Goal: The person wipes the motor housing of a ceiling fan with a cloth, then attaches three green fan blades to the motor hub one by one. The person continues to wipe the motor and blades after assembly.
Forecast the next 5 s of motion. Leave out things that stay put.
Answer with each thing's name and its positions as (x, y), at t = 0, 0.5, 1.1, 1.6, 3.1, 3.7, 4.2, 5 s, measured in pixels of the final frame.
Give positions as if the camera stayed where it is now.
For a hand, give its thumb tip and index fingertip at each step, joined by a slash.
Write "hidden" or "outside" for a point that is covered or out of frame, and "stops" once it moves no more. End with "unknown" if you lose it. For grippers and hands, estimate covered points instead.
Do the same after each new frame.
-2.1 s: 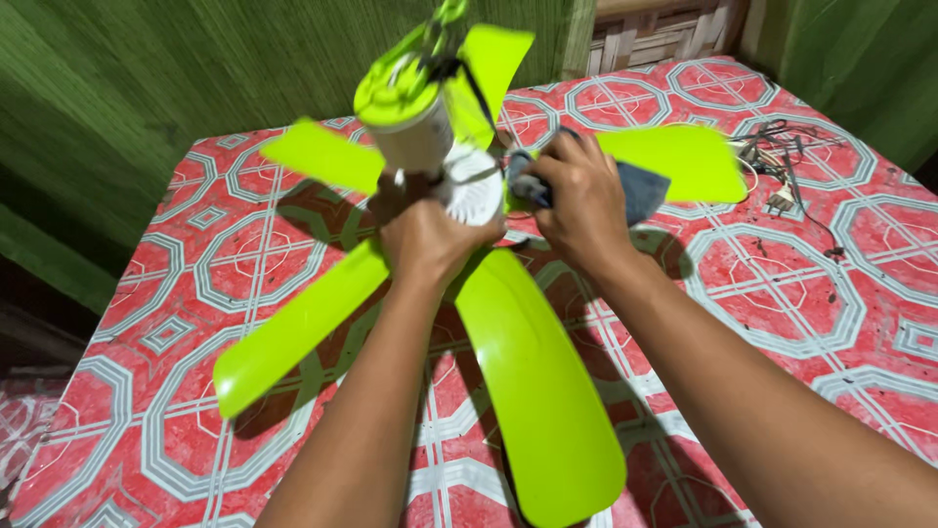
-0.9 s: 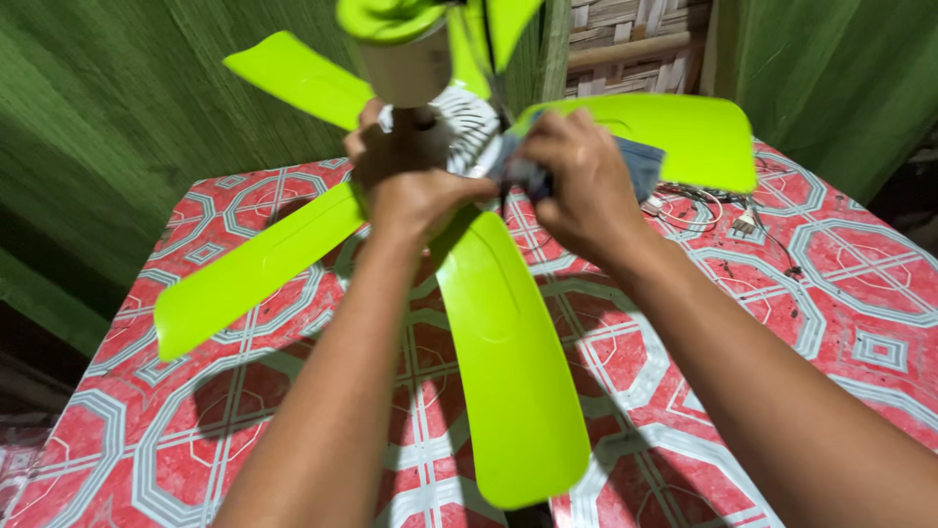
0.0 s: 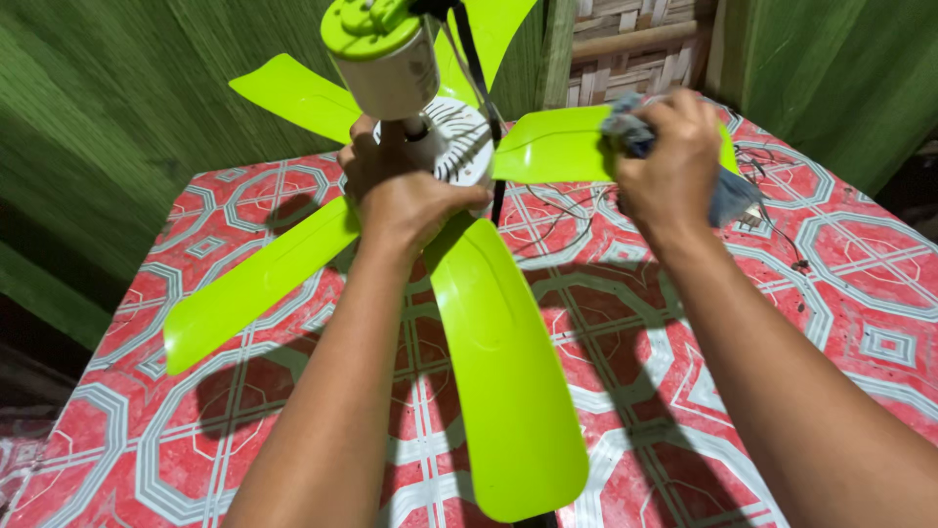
ceiling fan with lime-green blades: (437, 150) (448, 160) (435, 162) (433, 166) (442, 184) (413, 188) (434, 187) (421, 180)
blue-grey cloth: (663, 151) (589, 168) (674, 165) (673, 164) (578, 192) (674, 204) (652, 152) (633, 131)
left hand: (482, 197)/(407, 119) (490, 210)/(420, 125) (479, 206)/(397, 135) (477, 210)/(403, 160) (488, 225)/(414, 166) (461, 230)/(367, 164) (480, 230)/(406, 159) (479, 201)/(376, 155)
right hand: (619, 143)/(633, 128) (547, 176)/(538, 151) (634, 163)/(651, 139) (631, 164)/(643, 126) (557, 206)/(549, 179) (659, 174)/(670, 163) (635, 159)/(628, 119) (621, 143)/(625, 104)

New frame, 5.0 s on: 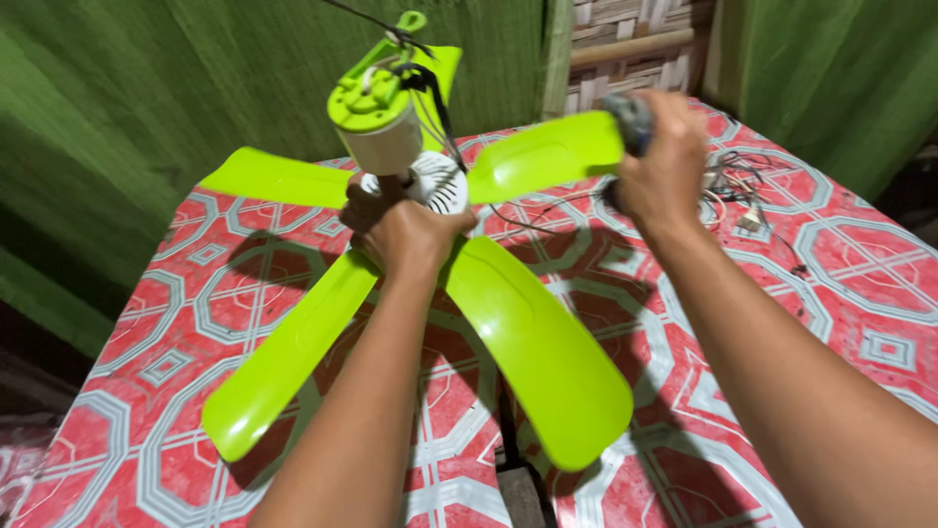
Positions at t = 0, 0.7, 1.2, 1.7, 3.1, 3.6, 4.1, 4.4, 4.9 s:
ceiling fan with lime-green blades: (419, 188) (447, 175) (445, 169) (435, 172) (413, 177) (381, 180) (356, 190) (379, 193) (354, 197)
blue-grey cloth: (630, 139) (559, 204) (587, 140) (549, 200) (533, 215) (627, 209) (570, 157) (515, 203) (610, 210)
left hand: (477, 209)/(374, 163) (472, 260)/(424, 143) (476, 225)/(412, 130) (477, 221)/(405, 180) (461, 220)/(382, 173) (429, 224)/(358, 195) (409, 231)/(329, 190) (426, 237)/(347, 170) (402, 241)/(327, 178)
right hand: (618, 151)/(622, 113) (519, 230)/(514, 214) (551, 155)/(556, 131) (517, 239)/(517, 185) (474, 254)/(475, 196) (593, 216)/(583, 189) (568, 156)/(559, 125) (479, 192)/(499, 171) (587, 168)/(606, 168)

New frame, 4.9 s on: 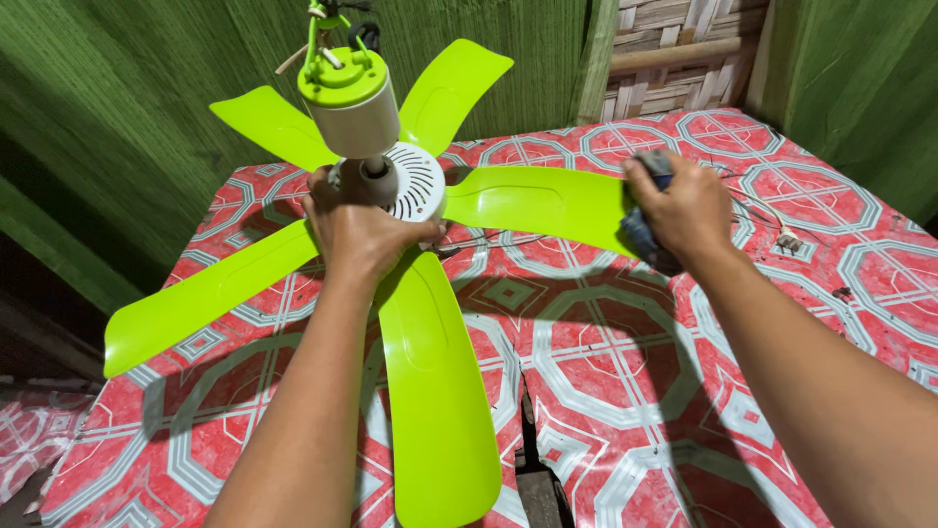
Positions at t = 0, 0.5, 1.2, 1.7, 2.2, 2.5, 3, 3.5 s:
ceiling fan with lime-green blades: (393, 185) (383, 185) (393, 188) (420, 188) (421, 192) (399, 197) (400, 190) (401, 181)
blue-grey cloth: (651, 211) (657, 223) (653, 221) (518, 197) (555, 207) (628, 201) (650, 204) (586, 245)
left hand: (437, 231)/(368, 164) (433, 221)/(352, 161) (443, 227)/(370, 165) (474, 217)/(397, 203) (464, 231)/(391, 201) (442, 231)/(373, 206) (442, 233)/(377, 196) (456, 209)/(390, 206)
right hand: (630, 167)/(648, 168) (639, 173)/(642, 181) (625, 184)/(642, 177) (474, 216)/(486, 188) (560, 205)/(551, 193) (625, 203)/(627, 193) (631, 166)/(641, 159) (566, 190)/(575, 205)

